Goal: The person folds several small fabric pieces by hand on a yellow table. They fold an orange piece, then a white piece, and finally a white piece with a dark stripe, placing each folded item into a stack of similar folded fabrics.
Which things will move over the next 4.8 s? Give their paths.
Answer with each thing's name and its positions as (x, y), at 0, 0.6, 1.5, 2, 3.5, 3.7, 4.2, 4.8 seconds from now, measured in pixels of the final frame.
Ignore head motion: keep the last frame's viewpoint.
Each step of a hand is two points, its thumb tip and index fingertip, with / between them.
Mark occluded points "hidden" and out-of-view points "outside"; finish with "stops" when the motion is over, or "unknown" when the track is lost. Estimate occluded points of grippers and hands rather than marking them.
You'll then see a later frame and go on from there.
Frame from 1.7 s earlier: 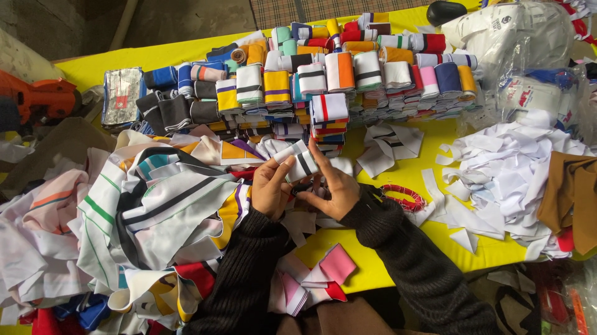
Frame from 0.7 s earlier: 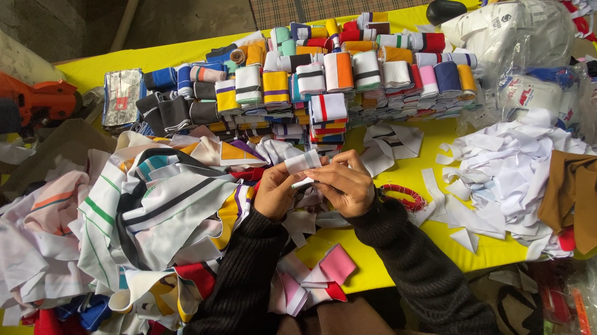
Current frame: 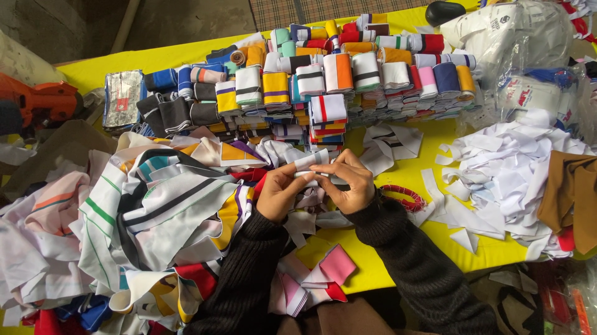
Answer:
white fabric piece with dark stripe: (311, 165) (304, 165) (299, 160) (296, 160) (308, 163) (308, 162) (305, 161) (302, 160)
left hand: (315, 173)/(319, 155) (304, 167)/(306, 152) (301, 165)/(301, 148) (295, 161)/(294, 145) (293, 163)/(305, 153) (316, 176)/(314, 155) (310, 171)/(309, 154) (299, 164)/(304, 152)
right hand: (315, 174)/(312, 166) (318, 168)/(315, 159) (312, 174)/(304, 165) (299, 194)/(318, 142) (320, 168)/(314, 164) (320, 167)/(317, 162) (319, 166)/(316, 164) (314, 172)/(314, 162)

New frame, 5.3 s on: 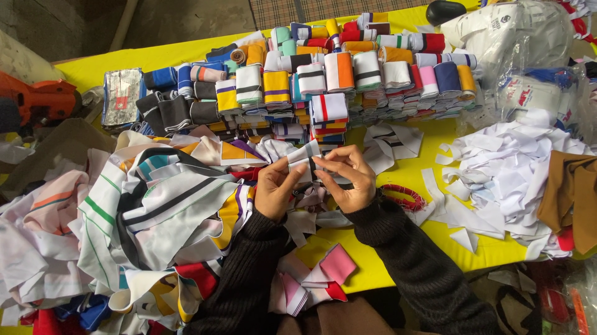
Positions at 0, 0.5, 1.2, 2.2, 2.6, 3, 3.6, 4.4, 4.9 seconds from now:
left hand: (304, 165)/(305, 149) (297, 162)/(293, 144) (299, 161)/(299, 149) (312, 173)/(315, 155) (292, 164)/(294, 151) (294, 162)/(295, 147) (309, 165)/(312, 152) (315, 177)/(318, 165) (303, 167)/(307, 156)
right hand: (318, 168)/(315, 158) (293, 194)/(328, 137) (313, 173)/(304, 176) (325, 166)/(320, 159) (297, 185)/(327, 131) (306, 178)/(319, 141) (316, 181)/(307, 177) (322, 166)/(320, 161) (320, 167)/(327, 159)

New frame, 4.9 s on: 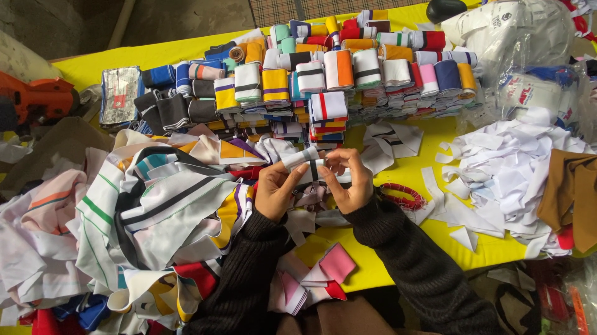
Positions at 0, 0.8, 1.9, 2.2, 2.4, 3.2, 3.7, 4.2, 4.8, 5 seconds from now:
left hand: (304, 166)/(309, 155) (293, 158)/(295, 147) (297, 168)/(309, 165) (309, 163)/(317, 152) (296, 159)/(301, 148) (297, 158)/(302, 149) (300, 157)/(310, 158) (301, 159)/(307, 156) (312, 168)/(317, 154) (299, 161)/(301, 146)
right hand: (321, 166)/(329, 158) (306, 183)/(319, 141) (323, 165)/(326, 155) (319, 169)/(328, 151) (304, 182)/(331, 133) (311, 172)/(315, 149) (317, 170)/(305, 173) (320, 173)/(307, 174) (323, 165)/(326, 154) (313, 173)/(328, 140)

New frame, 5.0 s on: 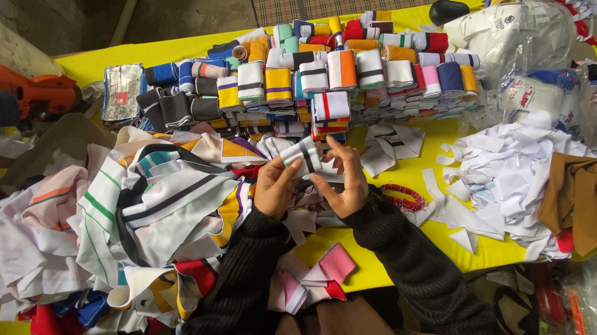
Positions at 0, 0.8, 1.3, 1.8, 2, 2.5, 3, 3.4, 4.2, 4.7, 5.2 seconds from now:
white fabric piece with dark stripe: (301, 157) (302, 162) (306, 167) (313, 164) (312, 163) (302, 159) (303, 161) (306, 162) (317, 165) (313, 165) (312, 158)
left hand: (300, 161)/(302, 146) (304, 159)/(306, 144) (307, 163)/(313, 155) (321, 181)/(321, 165) (317, 174)/(320, 160) (304, 161)/(307, 150) (302, 161)/(307, 156) (306, 158)/(315, 155) (303, 169)/(323, 153) (302, 161)/(313, 153) (318, 172)/(316, 150)
right hand: (314, 173)/(330, 140) (313, 176)/(306, 174) (321, 177)/(314, 173) (327, 164)/(321, 159) (325, 164)/(324, 152) (313, 178)/(315, 147) (321, 169)/(309, 166) (323, 169)/(310, 169) (331, 163)/(332, 149) (328, 164)/(330, 160) (319, 166)/(324, 164)

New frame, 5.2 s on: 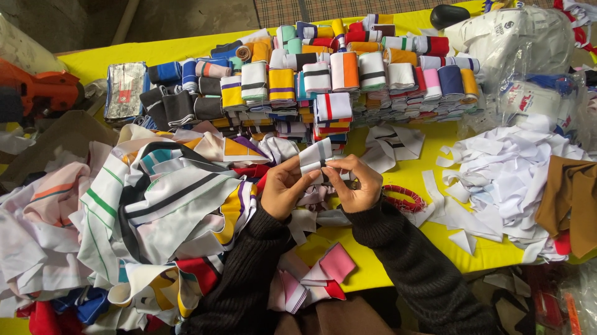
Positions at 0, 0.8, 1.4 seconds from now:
left hand: (321, 173)/(319, 151) (309, 164)/(302, 144) (307, 166)/(307, 148)
right hand: (322, 167)/(327, 166) (304, 181)/(334, 136) (319, 180)/(312, 174)

